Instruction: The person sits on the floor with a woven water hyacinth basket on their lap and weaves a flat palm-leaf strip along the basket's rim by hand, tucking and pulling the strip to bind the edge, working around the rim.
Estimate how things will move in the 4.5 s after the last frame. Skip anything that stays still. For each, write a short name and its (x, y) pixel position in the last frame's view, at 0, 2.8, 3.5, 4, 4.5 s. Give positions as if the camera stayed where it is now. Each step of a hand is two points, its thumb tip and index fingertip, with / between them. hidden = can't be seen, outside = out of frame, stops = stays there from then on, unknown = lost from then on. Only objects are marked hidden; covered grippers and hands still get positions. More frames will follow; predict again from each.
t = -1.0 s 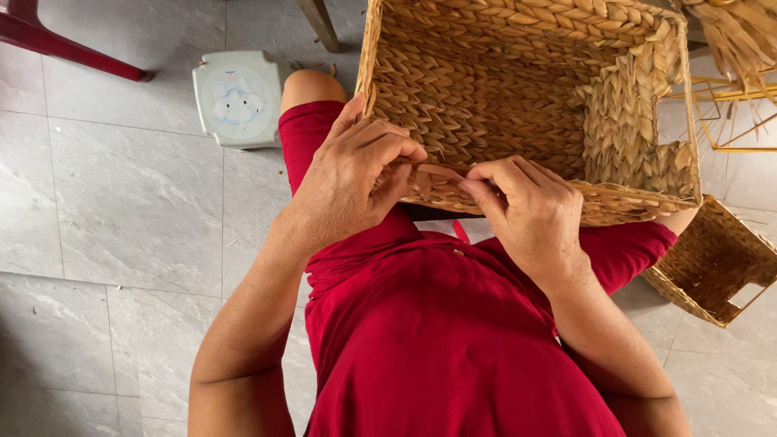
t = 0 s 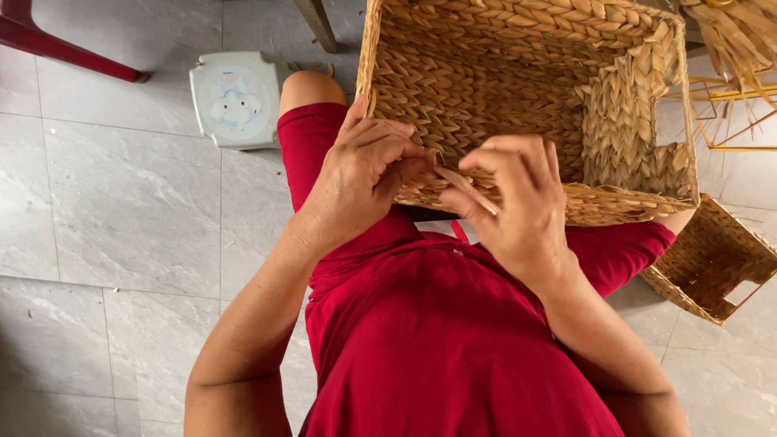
flat palm-leaf strip: (464, 187) (491, 86) (465, 68) (506, 296) (469, 292)
left hand: (418, 165)/(420, 156) (423, 160)/(417, 157) (416, 156)/(411, 152) (424, 150)/(412, 151) (425, 149)/(411, 150)
right hand: (456, 184)/(470, 165) outside (453, 184)/(452, 171) (597, 421)/(616, 436) (501, 316)/(486, 296)

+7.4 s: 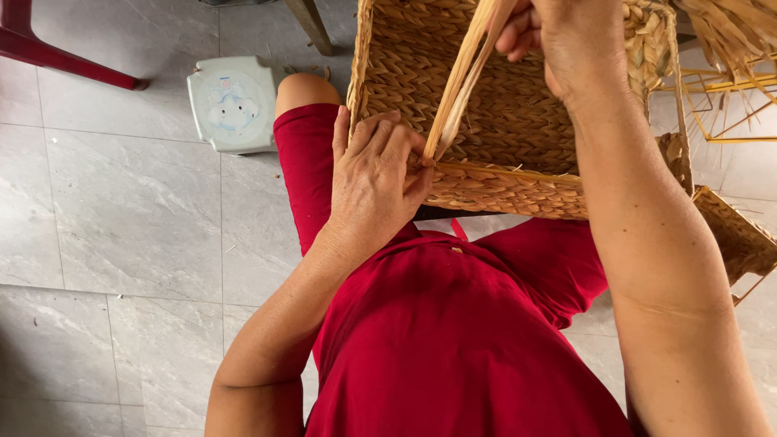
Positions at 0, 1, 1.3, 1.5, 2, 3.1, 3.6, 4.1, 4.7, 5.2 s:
flat palm-leaf strip: (467, 61) (429, 76) (484, 292) (476, 305) (512, 283) (496, 77) (512, 86) (502, 86) (461, 78) (521, 297)
left hand: (425, 166)/(416, 148) (421, 151)/(409, 150) (421, 149)/(407, 150) (423, 149)/(407, 149) (420, 161)/(423, 154) (428, 169)/(420, 156) (427, 167)/(417, 151) (417, 176)/(417, 144) (429, 148)/(417, 155) (430, 147)/(415, 154)
right hand: outside (445, 221)/(446, 220) (502, 259)/(487, 244) (440, 220)/(433, 207) (585, 332)/(550, 317) unknown

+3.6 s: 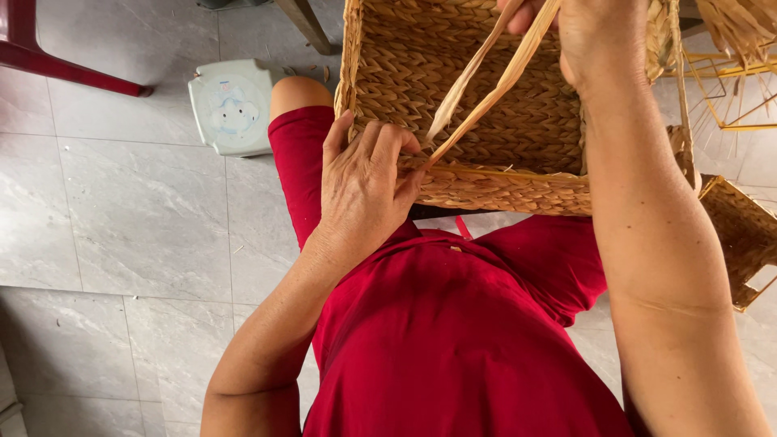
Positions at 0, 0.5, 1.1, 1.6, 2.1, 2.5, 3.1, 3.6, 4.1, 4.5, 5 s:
flat palm-leaf strip: (504, 83) (493, 83) (451, 76) (517, 298) (533, 263) (567, 191) (474, 64) (491, 71) (494, 80) (489, 84) (469, 70)
left hand: (420, 167)/(409, 152) (410, 177)/(408, 146) (422, 148)/(409, 156) (422, 148)/(407, 155) (418, 146)/(414, 150) (410, 163)/(429, 155) (430, 152)/(430, 159) (431, 153)/(427, 155) (433, 167)/(425, 159) (430, 169)/(424, 155) (428, 155)/(419, 157)

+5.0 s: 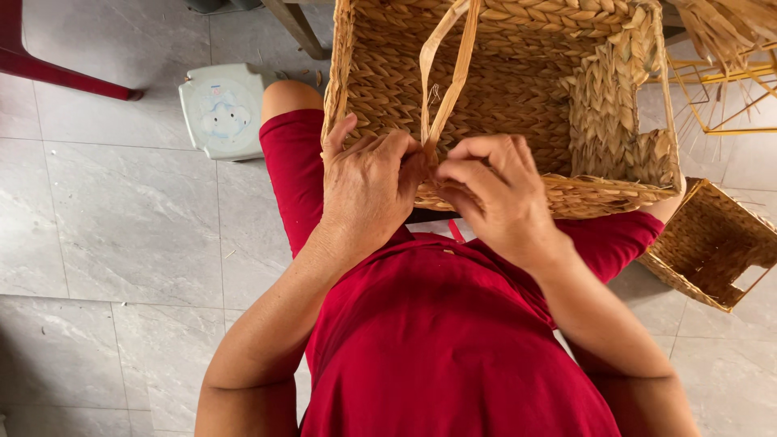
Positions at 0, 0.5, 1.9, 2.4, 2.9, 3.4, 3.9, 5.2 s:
flat palm-leaf strip: (459, 75) (504, 308) (479, 76) (490, 80) (470, 80) (461, 83) (450, 84) (542, 265)
left hand: (419, 159)/(410, 161) (419, 156)/(410, 155) (424, 176)/(431, 165) (438, 168)/(428, 165) (433, 159)/(420, 160) (434, 159)/(421, 158) (430, 155)/(418, 155) (419, 175)/(441, 163)
right hand: (445, 186)/(450, 171) (586, 422)/(599, 436) outside unknown

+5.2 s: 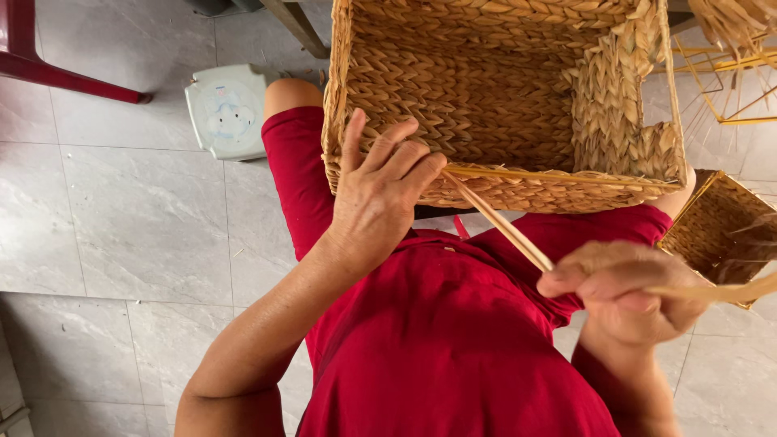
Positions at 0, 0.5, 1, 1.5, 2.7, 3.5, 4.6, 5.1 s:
flat palm-leaf strip: (540, 261) (455, 73) (515, 82) (504, 90) (527, 291) (470, 205) (530, 88) (490, 84)
left hand: (417, 171)/(438, 159) (433, 157)/(427, 159) (431, 160)/(433, 156) (435, 166)/(429, 162) (428, 151)/(417, 155) (430, 148)/(418, 156) (437, 170)/(436, 159) (441, 167)/(434, 162)

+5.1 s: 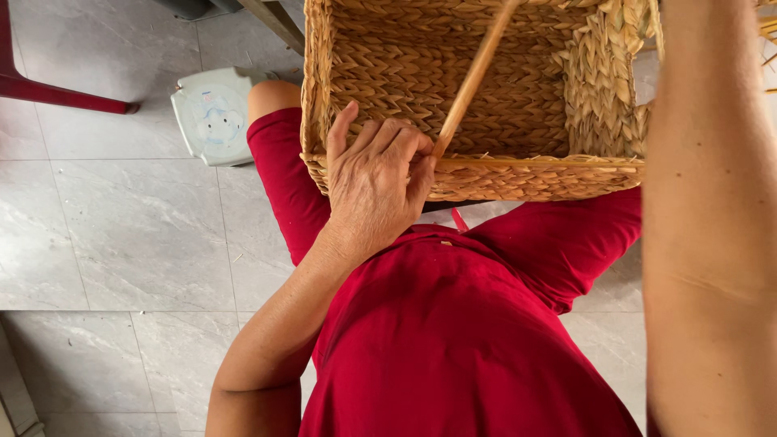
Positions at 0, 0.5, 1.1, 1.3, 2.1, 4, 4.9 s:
flat palm-leaf strip: (476, 73) (503, 85) (456, 73) (452, 70) (479, 296) (522, 80) (464, 72)
left hand: (431, 160)/(423, 156) (431, 164)/(425, 160) (430, 161)/(422, 152) (428, 149)/(417, 151) (434, 144)/(416, 152) (446, 165)/(437, 158) (440, 150)/(425, 150)

